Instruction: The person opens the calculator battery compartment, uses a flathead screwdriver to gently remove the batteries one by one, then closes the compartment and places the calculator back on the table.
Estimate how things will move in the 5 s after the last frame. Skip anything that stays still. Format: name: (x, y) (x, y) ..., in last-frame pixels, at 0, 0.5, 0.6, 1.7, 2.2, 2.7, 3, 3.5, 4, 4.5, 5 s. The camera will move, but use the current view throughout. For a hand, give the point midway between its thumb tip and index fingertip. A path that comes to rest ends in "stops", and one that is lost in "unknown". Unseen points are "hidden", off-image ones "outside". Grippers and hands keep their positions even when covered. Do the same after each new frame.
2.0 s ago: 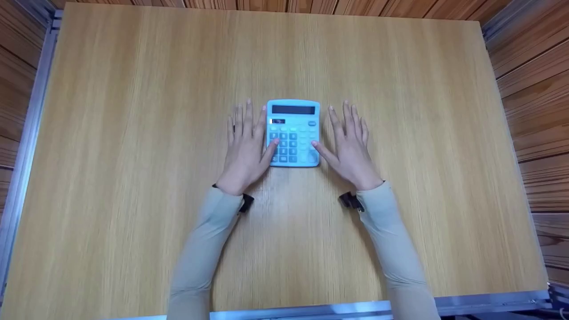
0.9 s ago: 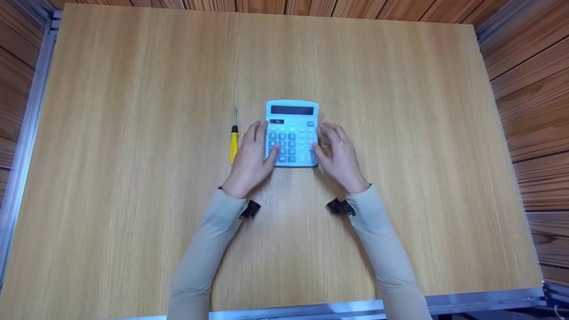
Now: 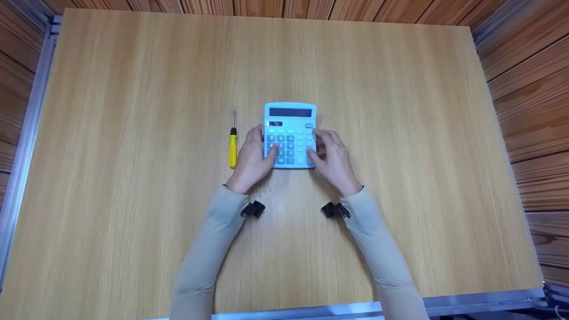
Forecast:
light blue calculator: (290, 135) (290, 136) (290, 135) (290, 134) (291, 133) (292, 132) (292, 130) (292, 124) (297, 127) (294, 129) (293, 129)
left hand: (274, 134) (273, 134) (273, 134) (274, 131) (273, 124) (278, 127) (289, 133) (291, 132) (291, 126) (287, 126) (282, 127)
right hand: (315, 140) (314, 141) (314, 140) (309, 143) (305, 140) (303, 134) (301, 133) (300, 132) (306, 133) (307, 133) (315, 129)

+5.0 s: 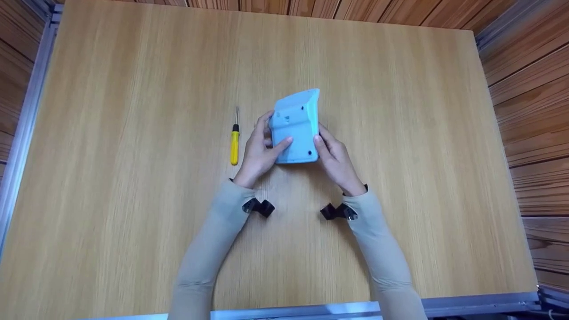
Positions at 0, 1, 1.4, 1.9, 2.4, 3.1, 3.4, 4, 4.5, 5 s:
light blue calculator: (296, 127) (295, 130) (295, 133) (295, 135) (294, 137) stops
small light blue battery cover: (288, 113) (295, 116) (296, 119) (297, 122) stops
right hand: (319, 128) (325, 137) (325, 139) (324, 142) (323, 143) (322, 144) (323, 144) (320, 133) (307, 129) (301, 128)

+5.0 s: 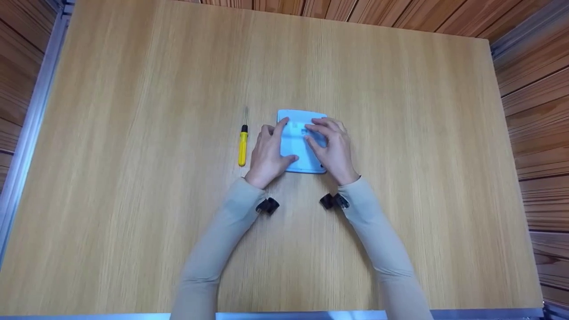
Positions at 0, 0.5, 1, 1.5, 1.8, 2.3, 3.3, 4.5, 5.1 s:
small light blue battery cover: (301, 126) (300, 125) (300, 125) (303, 123) (305, 122) (306, 120) (322, 121) (344, 131) (346, 134)
right hand: (311, 131) (309, 130) (308, 128) (310, 126) (310, 123) (311, 123) (332, 124) (354, 132) (354, 137)

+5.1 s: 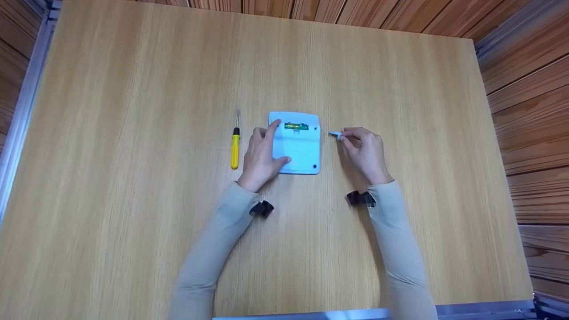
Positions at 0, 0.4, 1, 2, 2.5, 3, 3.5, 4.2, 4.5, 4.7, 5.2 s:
yellow and black screwdriver: (236, 140) (236, 140) (236, 140) (236, 140) (236, 140) (236, 140) (236, 140) (236, 140) (237, 126) (234, 126) (236, 119)
left hand: (288, 140) (289, 139) (288, 140) (289, 139) (289, 139) (289, 139) (287, 138) (266, 139) (256, 136) (249, 134) (244, 134)
right hand: (345, 137) (346, 140) (346, 143) (322, 144) (313, 149) stops

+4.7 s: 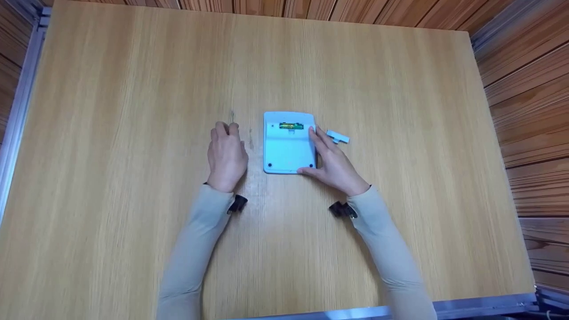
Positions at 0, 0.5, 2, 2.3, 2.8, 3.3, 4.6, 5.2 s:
yellow and black screwdriver: (229, 128) (231, 120) (258, 133) (261, 135) (270, 133) (280, 127) (271, 127) (259, 132)
left hand: (243, 135) (238, 136) (255, 134) (258, 135) (263, 135) (267, 131) (268, 126) (261, 134)

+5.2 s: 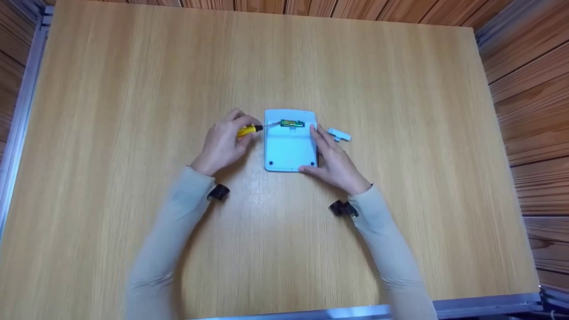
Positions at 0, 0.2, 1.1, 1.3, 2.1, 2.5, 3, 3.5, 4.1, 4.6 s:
yellow and black screwdriver: (254, 129) (255, 132) (270, 129) (274, 126) (279, 127) (273, 128) (270, 129) stops
green and yellow battery: (292, 124) (291, 124) (291, 123) (291, 123) (287, 122) (291, 123) (291, 120) (290, 115) (279, 18) (279, 18)
left hand: (262, 131) (263, 133) (271, 133) (273, 130) (278, 130) (280, 130) (277, 131) stops

